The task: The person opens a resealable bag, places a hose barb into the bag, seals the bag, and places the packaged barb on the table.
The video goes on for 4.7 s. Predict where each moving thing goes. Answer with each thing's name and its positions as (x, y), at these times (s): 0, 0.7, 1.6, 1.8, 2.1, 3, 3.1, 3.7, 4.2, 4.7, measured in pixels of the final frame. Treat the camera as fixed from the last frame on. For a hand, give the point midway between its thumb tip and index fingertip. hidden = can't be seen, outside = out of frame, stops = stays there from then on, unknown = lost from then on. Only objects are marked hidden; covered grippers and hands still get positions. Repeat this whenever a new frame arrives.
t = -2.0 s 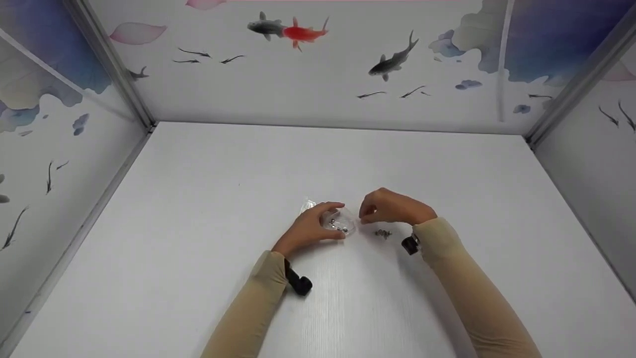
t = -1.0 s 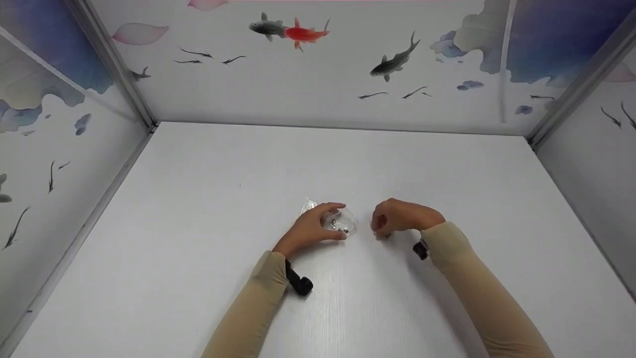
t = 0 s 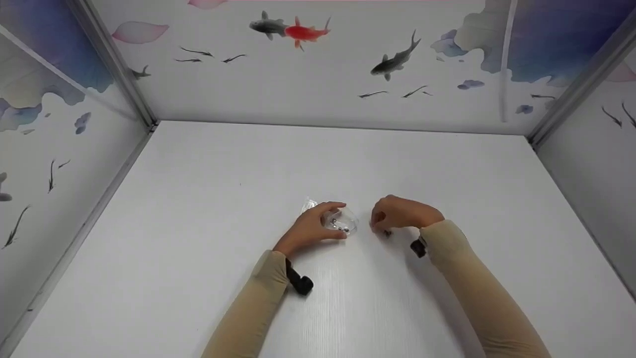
small metal hose barb: (375, 231) (362, 218) (350, 217) (350, 218) hidden hidden hidden hidden hidden hidden
right hand: (378, 230) (367, 220) (357, 220) (356, 220) (357, 220) (381, 225) stops

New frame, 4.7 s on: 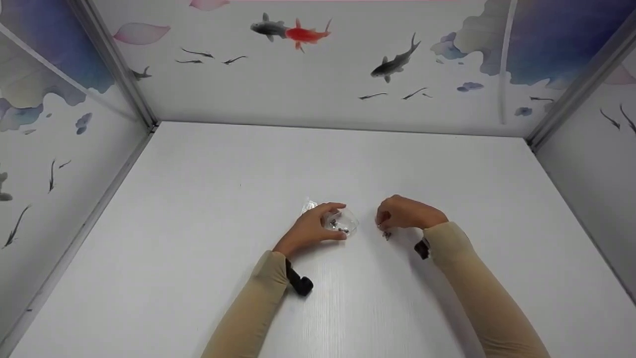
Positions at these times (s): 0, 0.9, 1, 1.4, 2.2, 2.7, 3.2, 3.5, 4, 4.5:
small metal hose barb: (381, 229) (364, 218) (361, 216) (353, 218) hidden hidden hidden hidden hidden hidden
right hand: (384, 229) (368, 220) (366, 219) (358, 219) (365, 222) (379, 227) stops

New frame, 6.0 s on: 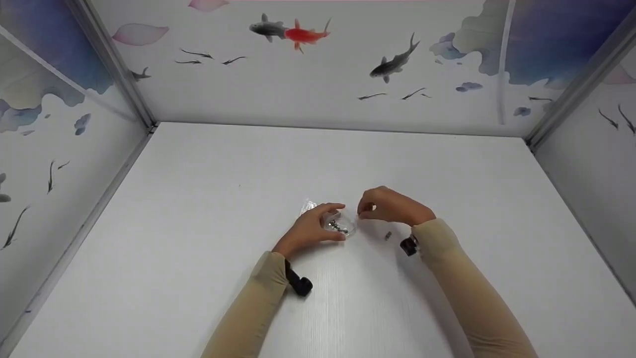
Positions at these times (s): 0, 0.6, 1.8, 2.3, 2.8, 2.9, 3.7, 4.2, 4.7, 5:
small metal hose barb: (389, 234) (389, 234) (389, 234) (388, 234) (387, 235) (387, 234) (385, 232) (376, 224) (365, 219) (356, 218)
right hand: (363, 219) (353, 222) (378, 226) (391, 234) (391, 238) (390, 237) (389, 235) (382, 227) (370, 222) (361, 219)

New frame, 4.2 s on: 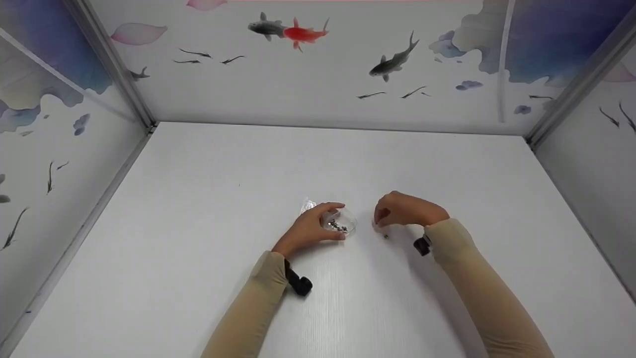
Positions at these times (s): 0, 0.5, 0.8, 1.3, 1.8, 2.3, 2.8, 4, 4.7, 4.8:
small metal hose barb: (376, 224) (365, 219) (356, 218) (347, 218) hidden hidden hidden hidden hidden hidden
small metal hose barb: (386, 237) (386, 237) (386, 237) (386, 237) (386, 237) (386, 237) (386, 237) (384, 234) (368, 222) (366, 220)
right hand: (382, 226) (369, 222) (361, 219) (353, 220) (355, 220) (369, 223) (385, 233) (388, 235) (373, 223) (371, 222)

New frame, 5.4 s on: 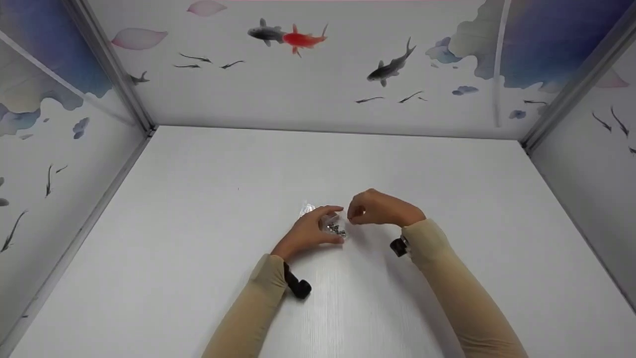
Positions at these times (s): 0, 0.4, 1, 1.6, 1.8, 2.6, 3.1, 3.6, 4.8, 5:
clear resealable bag: (332, 223) (331, 225) (332, 221) (335, 225) (335, 225) (327, 237) (337, 228) (345, 218) (356, 213) (356, 213)
left hand: (348, 225) (347, 225) (345, 219) (344, 211) (342, 213) (334, 211) (333, 201) (335, 192) (342, 192) (343, 193)
right hand: (355, 222) (352, 224) (354, 226) (349, 246) (348, 246) (353, 230) (362, 208) (374, 193) (381, 194) (382, 194)

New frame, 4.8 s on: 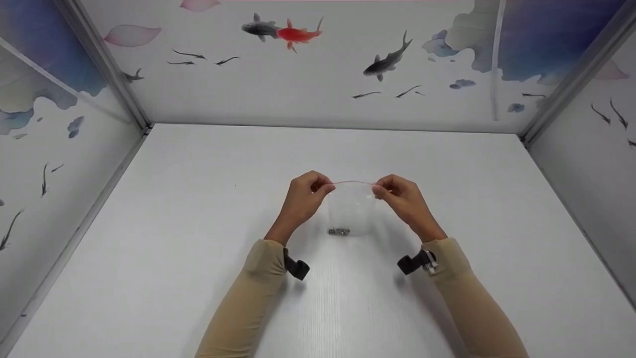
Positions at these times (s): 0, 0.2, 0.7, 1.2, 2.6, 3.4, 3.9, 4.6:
clear resealable bag: (352, 209) (352, 209) (352, 210) (352, 211) (352, 213) (351, 213) (351, 215) (354, 239)
left hand: (338, 188) (339, 189) (343, 190) (345, 192) (351, 194) (353, 196) (346, 198) (343, 215)
right hand: (377, 190) (378, 190) (375, 190) (374, 192) (366, 194) (363, 195) (370, 197) (381, 216)

